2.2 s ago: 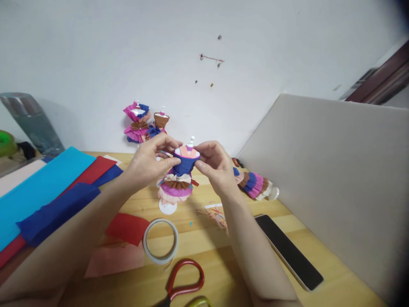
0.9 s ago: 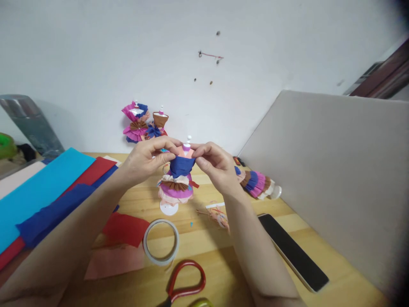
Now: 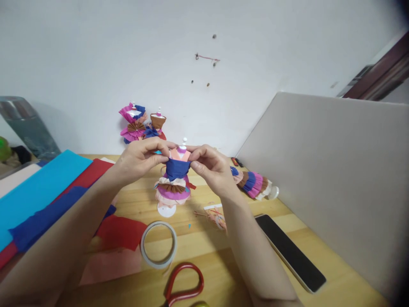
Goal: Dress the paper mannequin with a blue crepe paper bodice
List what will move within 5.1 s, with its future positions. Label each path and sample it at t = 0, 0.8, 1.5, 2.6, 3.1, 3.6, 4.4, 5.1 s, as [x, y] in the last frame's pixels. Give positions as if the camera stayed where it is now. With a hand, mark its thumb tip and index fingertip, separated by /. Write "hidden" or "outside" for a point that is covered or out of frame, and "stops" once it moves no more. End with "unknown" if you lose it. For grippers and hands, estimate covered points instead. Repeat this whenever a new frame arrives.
small mannequin in pink ruffled paper dress: [175, 179] [175, 180] [176, 180] [176, 183] [177, 185] [173, 189] [167, 172] [169, 173]
blue crepe paper bodice: [178, 168] [179, 168] [179, 169] [179, 165] [179, 166] [176, 168] [169, 154] [172, 158]
left hand: [170, 157]/[167, 160] [173, 154]/[169, 156] [178, 157]/[173, 144] [163, 140]/[171, 146] [169, 144]/[174, 148] [165, 148]/[173, 159] [162, 139]/[168, 147] [176, 158]/[176, 152]
right hand: [190, 163]/[192, 164] [191, 161]/[191, 158] [190, 162]/[193, 151] [192, 159]/[190, 145] [191, 158]/[187, 149] [187, 160]/[185, 151] [177, 146]/[180, 143] [181, 149]/[182, 148]

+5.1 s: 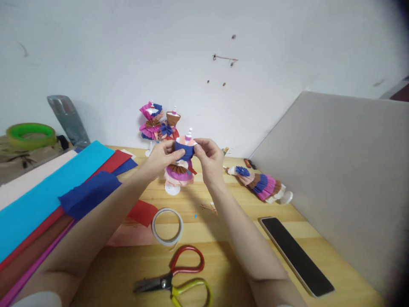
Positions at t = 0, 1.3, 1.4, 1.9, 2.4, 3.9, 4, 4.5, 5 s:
small mannequin in pink ruffled paper dress: [181, 165] [182, 166] [182, 167] [181, 166] [182, 167] [180, 191] [178, 199] [180, 222] [177, 224]
blue crepe paper bodice: [184, 152] [185, 154] [185, 154] [185, 154] [186, 154] [176, 198] [176, 211] [175, 253] [166, 251]
left hand: [188, 152]/[188, 147] [186, 158]/[187, 150] [186, 157]/[186, 150] [187, 158]/[187, 150] [188, 160]/[189, 150] [178, 209]/[185, 198] [175, 217]/[182, 210] [169, 251]/[176, 252] [148, 201]/[153, 198]
right hand: [193, 143]/[194, 143] [195, 152]/[195, 143] [194, 153]/[194, 144] [194, 153]/[194, 143] [196, 153]/[193, 141] [190, 211]/[187, 201] [189, 226]/[184, 217] [186, 269]/[177, 263] [204, 230]/[191, 229]

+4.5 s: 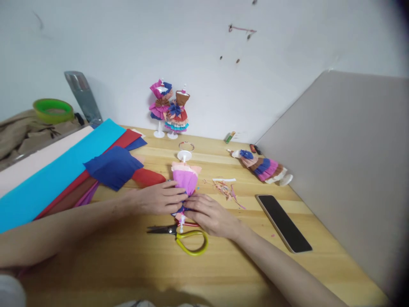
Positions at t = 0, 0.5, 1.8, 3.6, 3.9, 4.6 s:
blue crepe paper bodice: [180, 209] [173, 207] [173, 207] [169, 210] stops
white tape roll: [173, 192] [173, 192] [167, 191] [156, 172] [159, 167] [169, 149]
red crepe paper scrap: [148, 177] [148, 177] [148, 177] [141, 166] [140, 165] [137, 148]
peach crepe paper scrap: [144, 196] [144, 196] [144, 196] [130, 191] [137, 192] [149, 176]
left hand: [175, 207]/[181, 208] [157, 170]/[161, 169] [159, 190]/[158, 192] [143, 176]/[142, 180] [148, 173]/[148, 177] [133, 152]/[133, 154]
right hand: [189, 219]/[181, 215] [205, 191]/[195, 188] [205, 193]/[196, 187] [190, 204]/[175, 198] [196, 190]/[183, 178] [174, 153]/[170, 153]

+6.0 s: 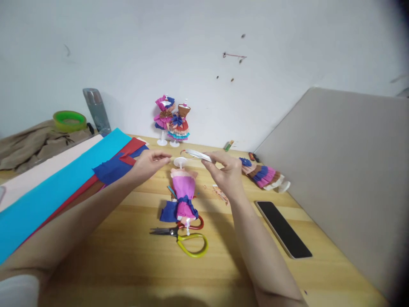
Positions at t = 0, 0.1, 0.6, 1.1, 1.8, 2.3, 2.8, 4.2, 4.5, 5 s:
white tape roll: [198, 155] [198, 157] [197, 157] [194, 167] [191, 152] [187, 153] [190, 153] [205, 169] stops
scissors with red and yellow handles: [180, 233] [180, 233] [180, 233] [180, 233] [180, 233] [178, 253] [216, 222] [215, 199] [214, 201] [211, 199]
right hand: [205, 159]/[200, 159] [203, 160]/[197, 159] [200, 161]/[194, 159] [194, 167]/[190, 168] [198, 236]/[194, 239] [204, 262]/[193, 258] [252, 253]/[202, 216] [223, 204]/[205, 197] [212, 207]/[205, 200] [203, 201]/[206, 203]

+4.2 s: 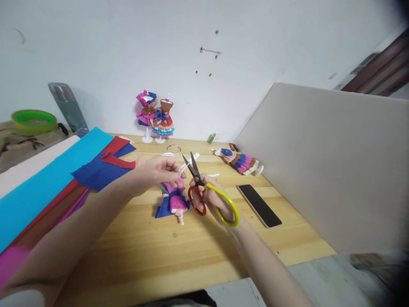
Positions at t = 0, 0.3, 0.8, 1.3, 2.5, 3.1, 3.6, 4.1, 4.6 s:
white tape roll: [190, 160] [190, 162] [188, 161] [180, 152] [196, 165] [191, 162] stops
scissors with red and yellow handles: [201, 185] [199, 186] [197, 186] [212, 199] [202, 210] stops
short strip of double-sided tape: hidden hidden hidden [172, 162] [175, 162] [179, 170] [182, 180] [204, 187] [195, 193]
left hand: [187, 179]/[177, 178] [185, 178]/[177, 178] [185, 178]/[177, 177] [176, 169]/[170, 168] [175, 167]/[170, 169] [172, 172]/[172, 173] [178, 180]/[177, 181] [178, 180]/[185, 176] [179, 192]/[184, 201]
right hand: [208, 190]/[192, 186] [198, 193]/[193, 189] [190, 189]/[193, 191] [205, 206]/[208, 200] [205, 173]/[200, 174] [183, 173]/[181, 168] [187, 182]/[186, 187] [206, 188]/[206, 194] [199, 196]/[198, 198]

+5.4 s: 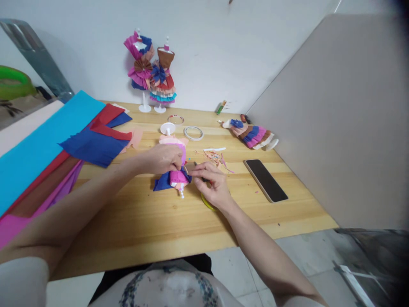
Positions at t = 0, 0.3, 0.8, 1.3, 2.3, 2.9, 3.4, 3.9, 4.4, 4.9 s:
left hand: [175, 166]/[178, 174] [181, 169]/[184, 170] [178, 167]/[182, 172] [175, 165]/[178, 169] [186, 162]/[187, 158] [184, 154]/[203, 148] [184, 170]/[187, 168] [182, 165]/[186, 168] [180, 165]/[182, 170] [176, 165]/[185, 166]
right hand: [194, 178]/[188, 176] [197, 175]/[190, 174] [193, 177]/[187, 177] [187, 180]/[183, 180] [188, 182]/[182, 179] [197, 177]/[190, 176] [196, 174]/[191, 175] [197, 172]/[192, 174] [188, 180]/[184, 176] [186, 182]/[182, 179]

